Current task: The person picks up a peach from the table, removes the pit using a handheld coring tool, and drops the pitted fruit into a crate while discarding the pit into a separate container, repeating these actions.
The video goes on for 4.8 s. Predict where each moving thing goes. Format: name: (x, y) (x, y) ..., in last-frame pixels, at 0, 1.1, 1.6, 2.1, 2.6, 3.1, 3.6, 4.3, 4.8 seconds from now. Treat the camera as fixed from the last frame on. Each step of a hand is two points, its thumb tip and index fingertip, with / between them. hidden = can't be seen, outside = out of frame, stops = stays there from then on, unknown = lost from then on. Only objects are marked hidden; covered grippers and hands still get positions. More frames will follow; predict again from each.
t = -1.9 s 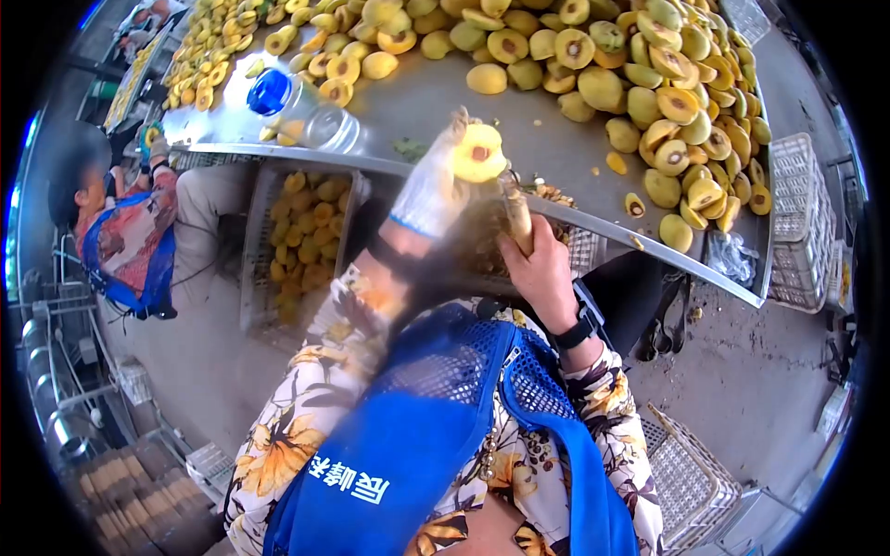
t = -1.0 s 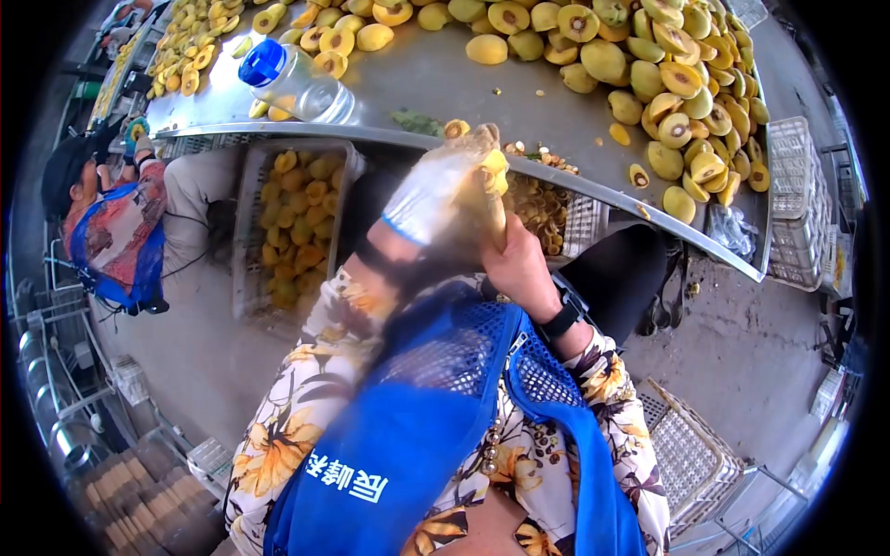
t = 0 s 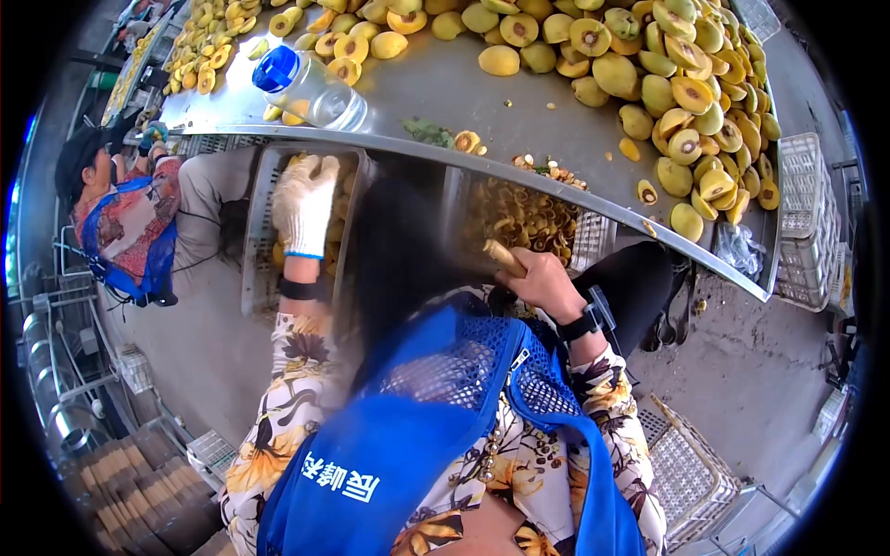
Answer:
wooden-handled coring tool: (503, 257) (514, 201) (504, 225) (500, 240) (491, 243) (547, 233) (517, 232) (550, 182) (534, 196)
yellow peach half: (499, 60) (486, 176) (497, 191) (500, 199) (506, 211) (449, 171) hidden hidden hidden
yellow peach half: hidden hidden (471, 102) (471, 102) (471, 102) (471, 102) (471, 102) (521, 205) (497, 200)
left hand: (340, 151)/(329, 161) (471, 142)/(490, 146) (479, 160)/(506, 163) (479, 177)/(490, 158) (491, 173)/(505, 182) (411, 136)/(456, 144) (343, 144)/(332, 144) (523, 219)/(538, 162) (484, 186)/(497, 169)
right hand: (497, 275)/(508, 268) (510, 232)/(523, 220) (502, 258)/(515, 246) (482, 264)/(484, 257) (466, 276)/(470, 273) (515, 268)/(506, 260) (507, 254)/(512, 247) (533, 196)/(526, 187) (503, 208)/(524, 185)

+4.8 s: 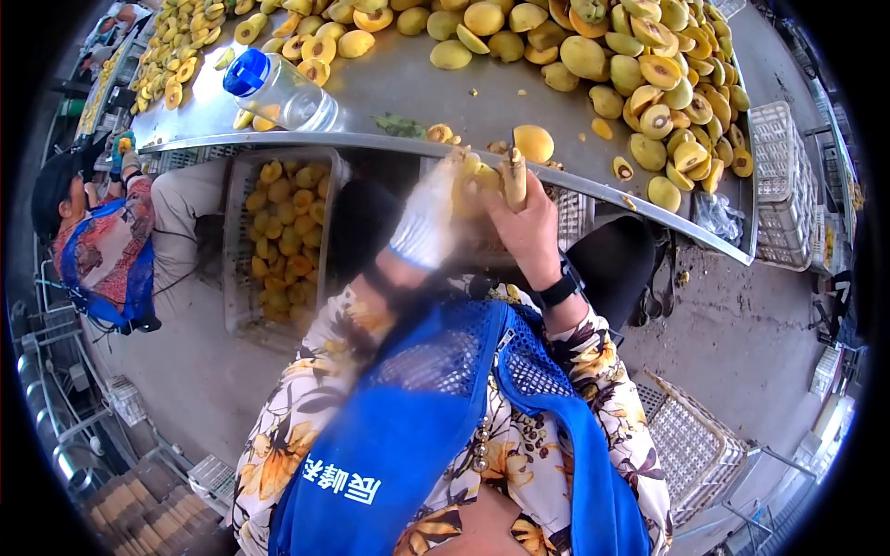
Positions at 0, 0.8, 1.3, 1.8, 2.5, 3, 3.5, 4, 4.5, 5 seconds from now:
wooden-handled coring tool: (515, 178) (482, 204) (489, 202) (486, 216) (474, 227) (472, 226) (468, 226) (469, 231) (461, 226) (476, 232)
yellow peach half: (480, 183) (458, 167) (480, 165) (481, 173) (481, 187) (472, 182) (466, 186) (463, 184) (456, 185) (414, 159)
left hand: (464, 172)/(475, 154) (436, 145)/(453, 137) (468, 156)/(465, 140) (465, 159)/(468, 144) (478, 165)/(488, 164) (476, 152)/(484, 153) (470, 154)/(477, 158) (471, 162)/(476, 154) (455, 152)/(468, 161) (380, 124)/(414, 129)
right hand: (485, 192)/(503, 168) (472, 228)/(488, 218) (481, 232)/(494, 220) (473, 239)/(478, 223) (457, 251)/(458, 242) (455, 262)/(453, 247) (453, 263)/(449, 250) (453, 264)/(450, 252) (443, 258)/(443, 244) (476, 243)/(486, 238)

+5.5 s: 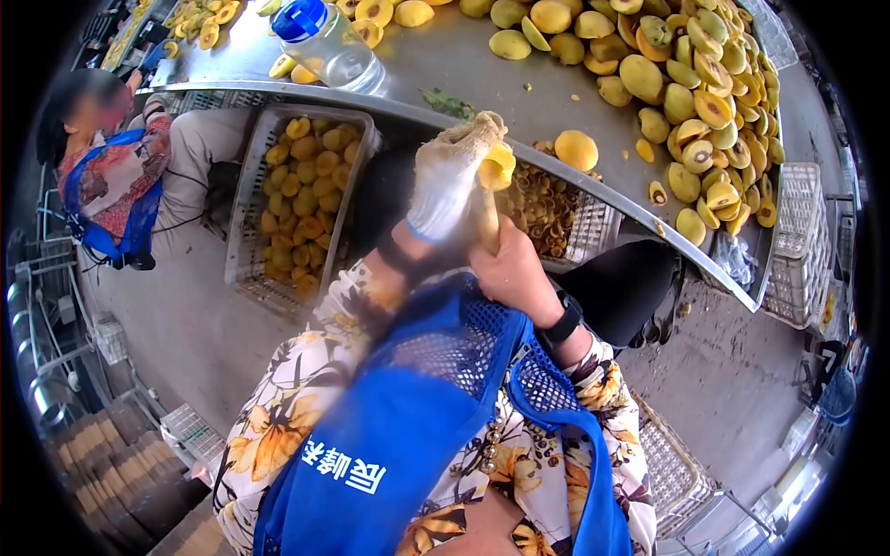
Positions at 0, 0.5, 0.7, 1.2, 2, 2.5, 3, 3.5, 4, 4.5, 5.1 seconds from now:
wooden-handled coring tool: (488, 220) (482, 271) (512, 198) (471, 212) (561, 217) (623, 269) (583, 188) (568, 171) (605, 162) (545, 187) (525, 210)
yellow peach half: (495, 167) (487, 160) (476, 149) (479, 157) hidden hidden hidden hidden hidden hidden hidden
orange-yellow peach half: (576, 150) (576, 150) (576, 150) (576, 150) (576, 150) (556, 167) (532, 187) (524, 177) (517, 167) (523, 154) (524, 171)
left hand: (490, 127)/(498, 127) (467, 114)/(495, 122) (446, 103)/(479, 116) (458, 103)/(482, 112) (309, 131)/(306, 129) (617, 148)/(606, 132) (549, 148)/(558, 165) (551, 210)/(571, 170) (522, 165)/(520, 138) (522, 149)/(522, 132) (516, 146)/(526, 139)
right hand: (476, 240)/(481, 226) (471, 293)/(462, 283) (494, 226)/(495, 222) (461, 253)/(453, 242) (534, 239)/(550, 226) (596, 281)/(610, 269) (565, 204)/(583, 175) (550, 185)/(562, 172) (591, 177)/(603, 180) (537, 206)/(551, 208) (520, 234)/(534, 227)

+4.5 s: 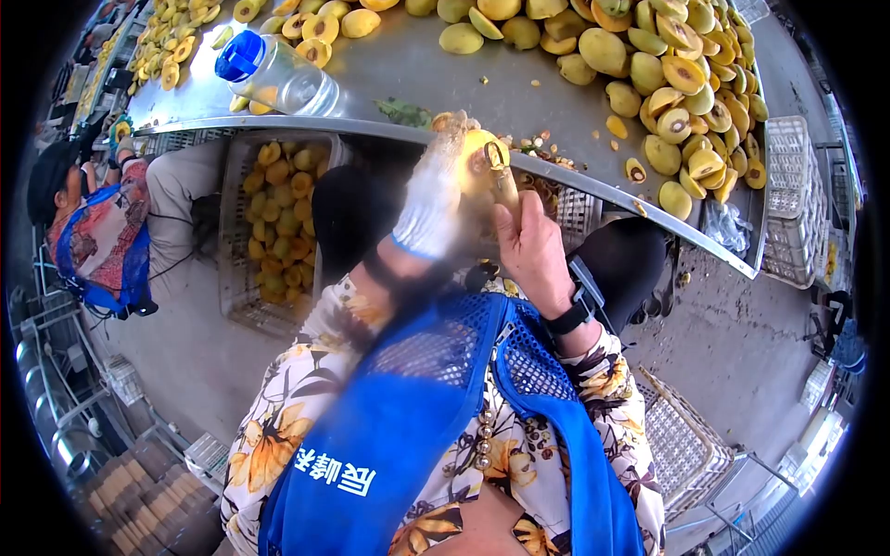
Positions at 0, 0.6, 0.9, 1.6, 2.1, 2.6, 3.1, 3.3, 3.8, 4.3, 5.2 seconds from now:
wooden-handled coring tool: (505, 188) (489, 214) (482, 214) (472, 218) (455, 245) (482, 228) (505, 222) (528, 201) (509, 186) (496, 203) (489, 203)
orange-yellow peach half: (480, 156) (484, 173) (477, 170) (478, 176) (401, 151) hidden hidden hidden hidden hidden hidden
greenish-yellow peach half: (460, 39) (460, 39) (460, 39) (460, 39) (460, 39) (467, 40) (467, 73) (479, 88) (499, 146) (490, 155) (488, 156)
left hand: (474, 153)/(475, 133) (468, 151)/(480, 140) (470, 160)/(467, 128) (478, 146)/(481, 143) (380, 119)/(404, 133) (466, 35)/(460, 27) (482, 72)/(467, 64) (466, 71)/(484, 79) (494, 149)/(494, 122) (475, 130)/(491, 135) (473, 140)/(487, 123)
right hand: (498, 210)/(515, 208) (487, 239)/(501, 230) (475, 235)/(487, 223) (454, 252)/(451, 240) (450, 267)/(445, 257) (477, 251)/(497, 250) (497, 243)/(510, 238) (519, 229)/(522, 216) (503, 219)/(517, 215) (497, 233)/(506, 220) (487, 232)/(491, 215)

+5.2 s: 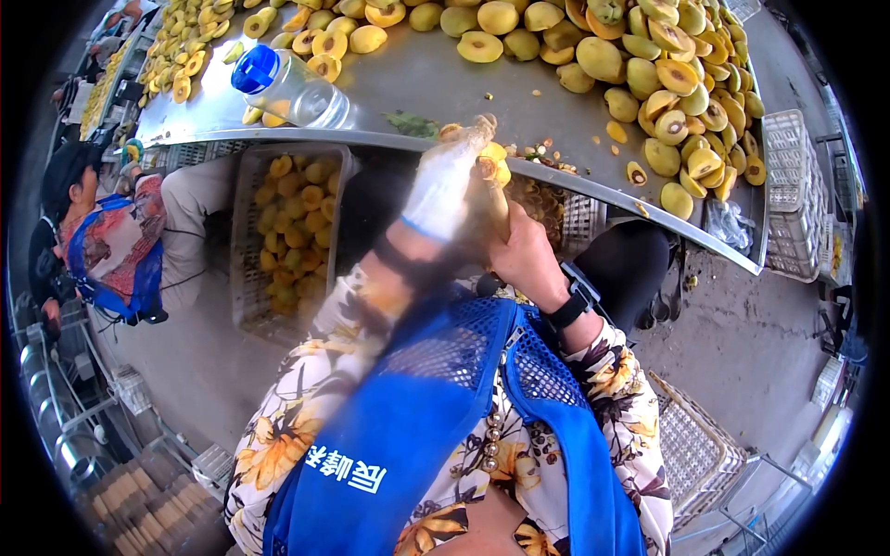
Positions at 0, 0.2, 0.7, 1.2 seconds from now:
left hand: (479, 147)/(492, 131) (488, 156)/(485, 132) (461, 135)/(480, 148) (450, 65)/(431, 60)
right hand: (495, 235)/(499, 219) (489, 233)/(489, 220) (474, 263)/(472, 249) (482, 247)/(490, 237)

